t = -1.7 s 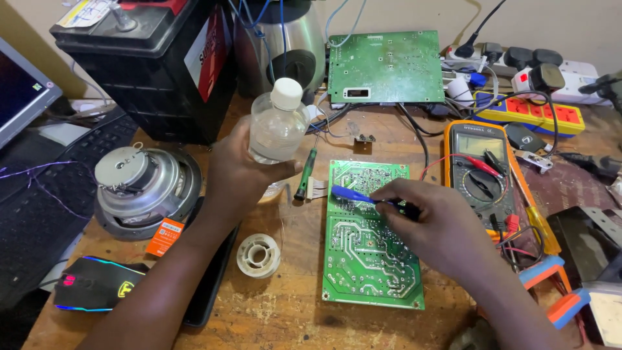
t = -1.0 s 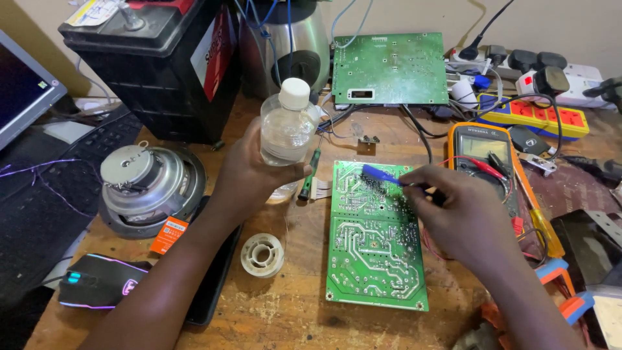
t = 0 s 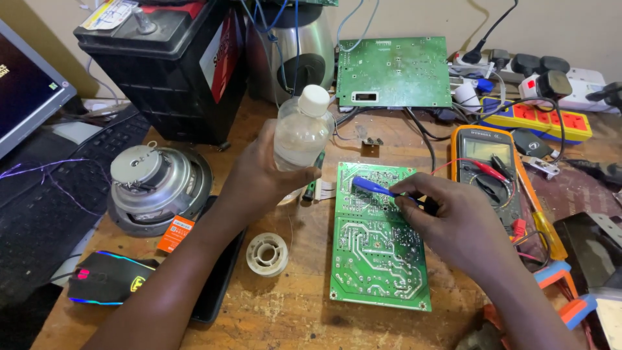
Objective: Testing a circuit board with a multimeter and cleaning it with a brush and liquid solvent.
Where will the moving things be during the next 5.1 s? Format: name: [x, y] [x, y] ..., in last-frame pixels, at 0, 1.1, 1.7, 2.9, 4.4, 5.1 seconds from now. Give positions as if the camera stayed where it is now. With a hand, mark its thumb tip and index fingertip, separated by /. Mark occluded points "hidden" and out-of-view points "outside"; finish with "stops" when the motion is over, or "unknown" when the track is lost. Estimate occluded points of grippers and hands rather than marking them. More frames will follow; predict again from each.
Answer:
clear plastic solvent bottle with white cap: [300, 138] [353, 195] [324, 156] [254, 151] stops
blue cleaning brush: [393, 193] [416, 203] [399, 187] [405, 187] [400, 201] [400, 193]
left hand: [320, 169]/[297, 134] [326, 213]/[336, 165] [314, 188]/[307, 136] [264, 142]/[227, 63] [353, 182]/[356, 156] [349, 186]/[350, 159]
right hand: [401, 204]/[394, 197] [402, 209]/[396, 195] [406, 198]/[400, 190] [411, 198]/[406, 188] [412, 216]/[401, 199] [411, 204]/[401, 190]

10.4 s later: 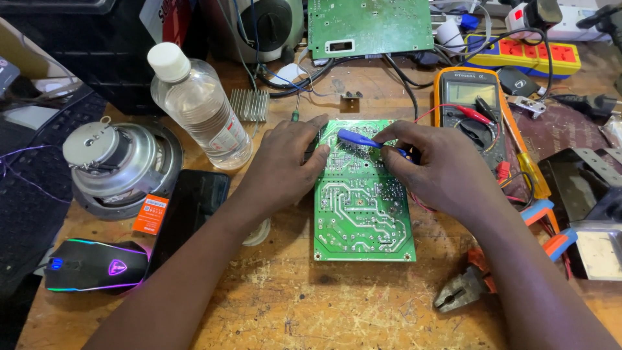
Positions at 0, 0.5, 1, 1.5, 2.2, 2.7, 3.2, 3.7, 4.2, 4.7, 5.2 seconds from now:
blue cleaning brush: [379, 145] [379, 145] [378, 146] [377, 144] [380, 141] [378, 140] [388, 135] [399, 130] [417, 197] [412, 213] [396, 230]
left hand: [324, 144]/[326, 117] [324, 144]/[326, 117] [324, 144]/[327, 117] [323, 144]/[325, 117] [310, 140]/[317, 119] [309, 139]/[318, 120] [312, 140]/[317, 120] [314, 139]/[320, 122] [313, 149]/[314, 149] [318, 154]/[321, 125] [321, 155]/[321, 124]
right hand: [388, 154]/[377, 142] [386, 147]/[375, 137] [386, 149]/[376, 137] [385, 153]/[377, 141] [388, 153]/[380, 146] [387, 151]/[377, 149] [396, 144]/[391, 136] [406, 140]/[398, 133] [422, 214]/[415, 197] [417, 228]/[412, 217] [399, 244]/[399, 226]

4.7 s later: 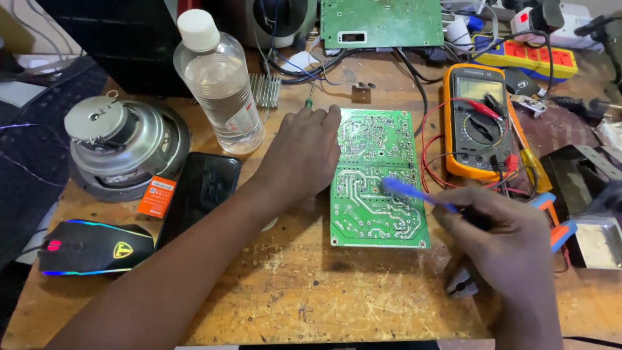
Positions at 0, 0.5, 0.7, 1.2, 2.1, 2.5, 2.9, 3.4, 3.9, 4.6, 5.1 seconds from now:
blue cleaning brush: [431, 199] [416, 215] [433, 198] [435, 198] [442, 187] [437, 191] stops
right hand: [436, 214]/[432, 203] [419, 230]/[419, 211] [438, 212]/[437, 197] [440, 212]/[438, 196] [446, 200]/[445, 184] [441, 205]/[440, 191] [439, 208]/[438, 194] [443, 204]/[444, 189] [443, 206]/[440, 191] stops

